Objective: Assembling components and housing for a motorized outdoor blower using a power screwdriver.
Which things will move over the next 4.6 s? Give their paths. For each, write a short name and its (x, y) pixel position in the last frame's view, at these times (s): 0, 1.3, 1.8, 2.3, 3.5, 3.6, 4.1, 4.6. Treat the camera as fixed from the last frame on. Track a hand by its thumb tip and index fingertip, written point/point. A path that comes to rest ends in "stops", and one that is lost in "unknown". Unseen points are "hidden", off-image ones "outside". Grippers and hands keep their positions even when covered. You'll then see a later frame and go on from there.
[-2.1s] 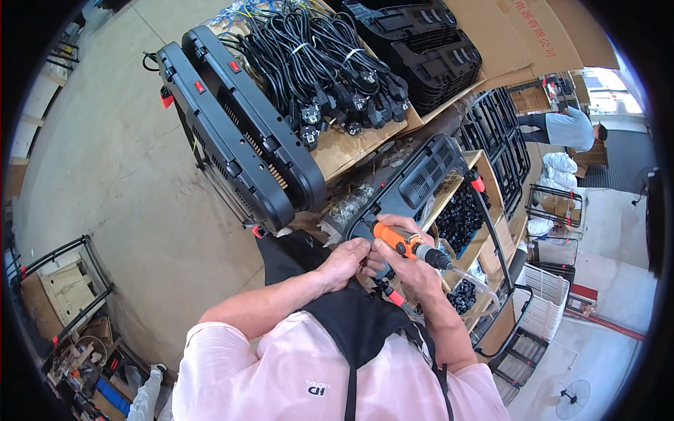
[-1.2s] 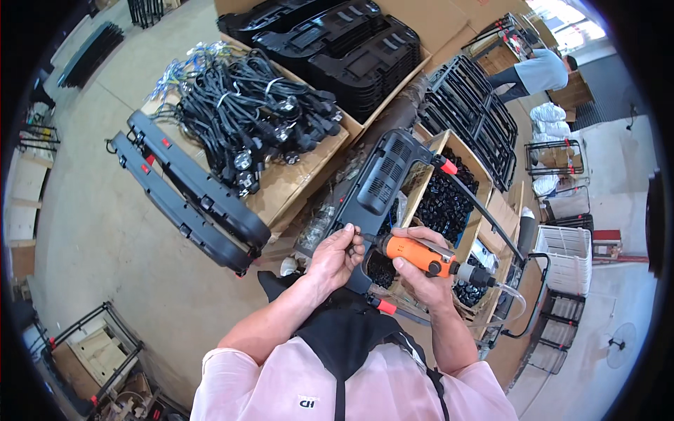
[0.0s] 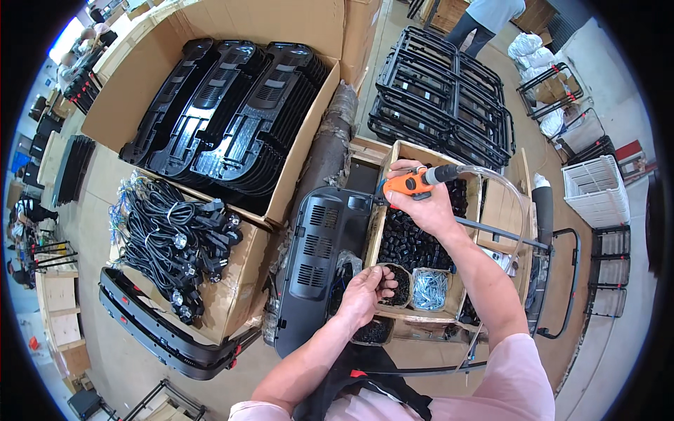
orange power screwdriver: (413, 183) (414, 185) (411, 187) (387, 163) (367, 161) (367, 161) (374, 192) (348, 194)
left hand: (378, 268)/(388, 271) (356, 204)/(366, 206) (348, 197)/(357, 198) (365, 212)/(378, 211) (342, 212)/(355, 211) (342, 212)/(355, 211) (323, 209)/(335, 207) (316, 217)/(329, 212)
right hand: (392, 196)/(395, 171) (387, 199)/(389, 170) (384, 202)/(387, 169) (363, 179)/(366, 151) (349, 181)/(349, 163) (348, 181)/(348, 162) (351, 212)/(352, 176) (328, 213)/(328, 177)

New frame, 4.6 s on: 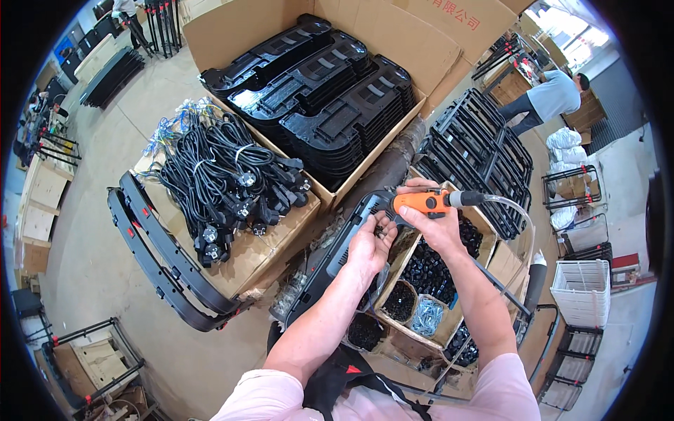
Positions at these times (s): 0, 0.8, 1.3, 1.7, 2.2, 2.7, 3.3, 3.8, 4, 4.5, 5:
orange power screwdriver: (423, 202) (391, 191) (393, 190) (388, 193) (475, 338) (483, 399) (494, 363) (493, 349) (486, 334) (453, 290) (453, 290)
small black plastic caps: hidden hidden hidden hidden hidden hidden hidden hidden hidden (401, 306) (387, 331)
left hand: (369, 215)/(381, 215) (377, 252)/(390, 254) (380, 280)/(391, 279) (369, 288)/(380, 289) (360, 308)/(372, 315) (380, 329)/(376, 331) (423, 255)/(429, 240) (416, 260)/(419, 256) (415, 260)/(420, 256) (405, 290)/(405, 302) (394, 321)/(396, 324)
right hand: (403, 210)/(410, 183) (375, 205)/(378, 186) (377, 201)/(380, 184) (376, 203)/(380, 180) (449, 327)/(470, 304) (470, 389)/(487, 376) (471, 361)/(480, 349) (469, 348)/(477, 336) (464, 331)/(471, 319) (433, 294)/(432, 293) (406, 319)/(410, 313)

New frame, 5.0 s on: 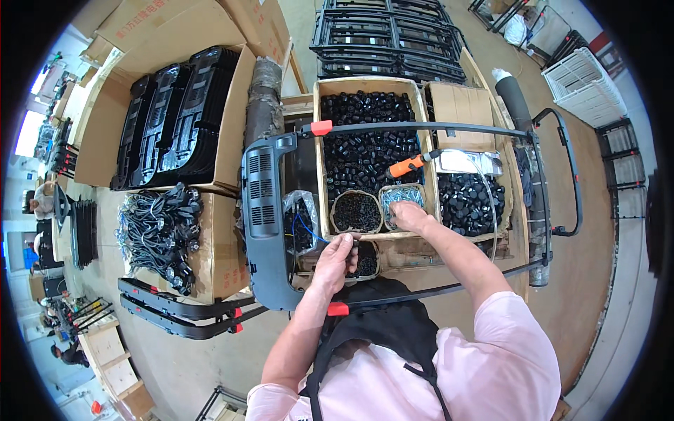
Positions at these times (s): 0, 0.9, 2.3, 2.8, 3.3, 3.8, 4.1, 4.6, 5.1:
small black plastic caps: (351, 250) (348, 251) (326, 251) (298, 285) (280, 295) (280, 268) (282, 260) (273, 246) hidden
silver bolts: hidden (373, 224) (325, 254) (308, 255) (291, 256) (275, 257) hidden hidden hidden
left hand: (348, 237)/(358, 238) (344, 247)/(350, 245) (316, 250)/(326, 251) (289, 284)/(300, 279) (277, 299)/(282, 287) (273, 272)/(284, 264) (278, 262)/(290, 260) (270, 242)/(284, 243) (274, 262)/(294, 257)
right hand: (392, 222)/(394, 213) (377, 221)/(377, 219) (324, 260)/(317, 245) (280, 263)/(273, 252) (262, 270)/(253, 258) (268, 249)/(264, 237) (276, 253)/(273, 248) (274, 250)/(267, 241) (254, 181)/(251, 172)

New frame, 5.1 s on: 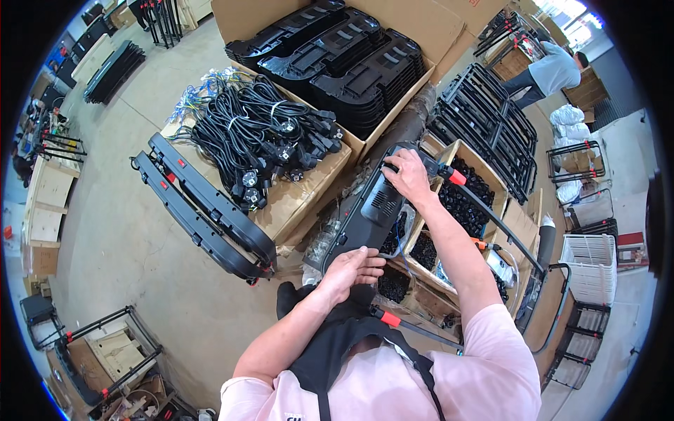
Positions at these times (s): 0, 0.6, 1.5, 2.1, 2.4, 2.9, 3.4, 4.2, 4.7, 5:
orange power screwdriver: (479, 244) (479, 244) (479, 244) (479, 244) (479, 244) (479, 244) (471, 229) (506, 263) (486, 254) (476, 245)
left hand: (365, 247)/(377, 253) (377, 253)/(387, 258) (410, 265)/(415, 270) (406, 249)/(411, 252) (411, 240)/(423, 244) (420, 251)/(429, 255) (419, 264)/(425, 266) (414, 235)/(420, 239) (406, 226)/(413, 232) (403, 220)/(411, 226)
right hand: (386, 170)/(388, 161) (428, 225)/(430, 226) (415, 261)/(409, 253) (421, 257)/(418, 252) (431, 257)/(429, 249) (461, 244)/(462, 243) (448, 224)/(456, 221) (479, 259)/(488, 242) (462, 253)/(472, 235) (454, 246)/(465, 229)

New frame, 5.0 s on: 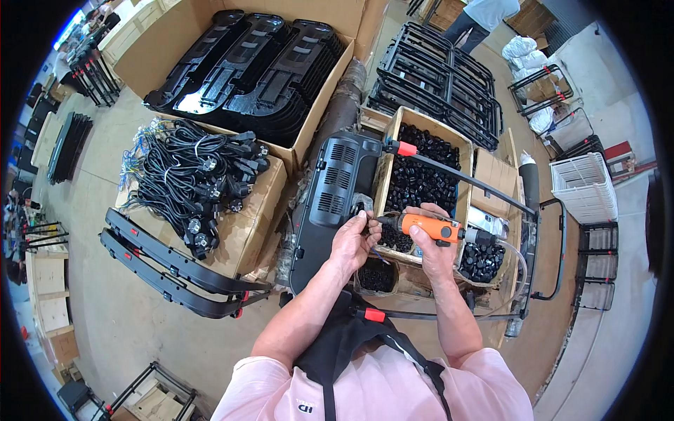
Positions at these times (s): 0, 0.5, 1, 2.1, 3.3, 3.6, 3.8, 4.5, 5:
orange power screwdriver: (430, 228) (419, 217) (396, 191) (343, 132) (371, 189) (364, 190) (361, 174) (337, 151) (350, 169)
left hand: (361, 212)/(371, 216) (354, 207)/(364, 207) (351, 206)/(364, 205) (349, 209)/(359, 209) (320, 192)/(332, 191) (322, 196)/(336, 195) (334, 206)/(346, 203) (344, 249)/(355, 247) (329, 255)/(341, 256)
right hand: (414, 229)/(424, 206) (406, 218)/(417, 196) (380, 196)/(393, 170) (332, 145)/(336, 127) (361, 195)/(370, 165) (354, 196)/(362, 166) (349, 179)/(358, 152) (328, 161)/(331, 146) (337, 176)/(344, 149)

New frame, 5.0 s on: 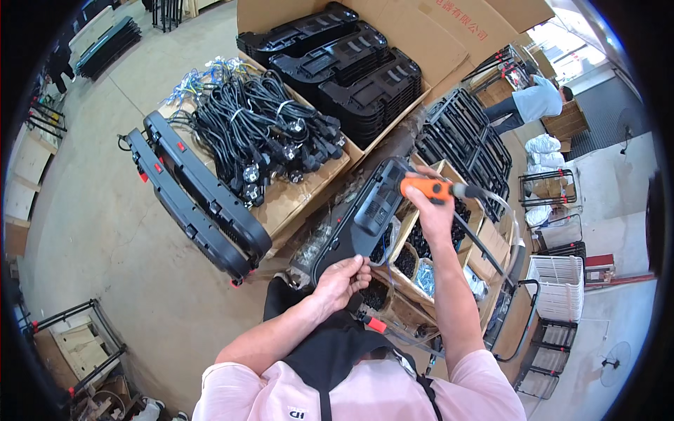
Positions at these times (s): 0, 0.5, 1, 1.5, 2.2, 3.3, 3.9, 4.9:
orange power screwdriver: (427, 189) (419, 265) (411, 265) (395, 245) (381, 239) (386, 271) (372, 263) (417, 388)
left hand: (358, 256)/(367, 261) (345, 247)/(355, 251) (346, 251)/(357, 250) (351, 264)/(359, 268) (342, 260)/(353, 264) (334, 255)/(345, 252) (340, 259)/(348, 260) (414, 246)/(420, 249)
right hand: (407, 191)/(417, 173) (401, 269)/(411, 244) (394, 268)/(405, 243) (376, 249)/(387, 226) (360, 246)/(367, 225) (367, 275)/(379, 249) (350, 267)/(355, 248) (412, 384)/(420, 375)

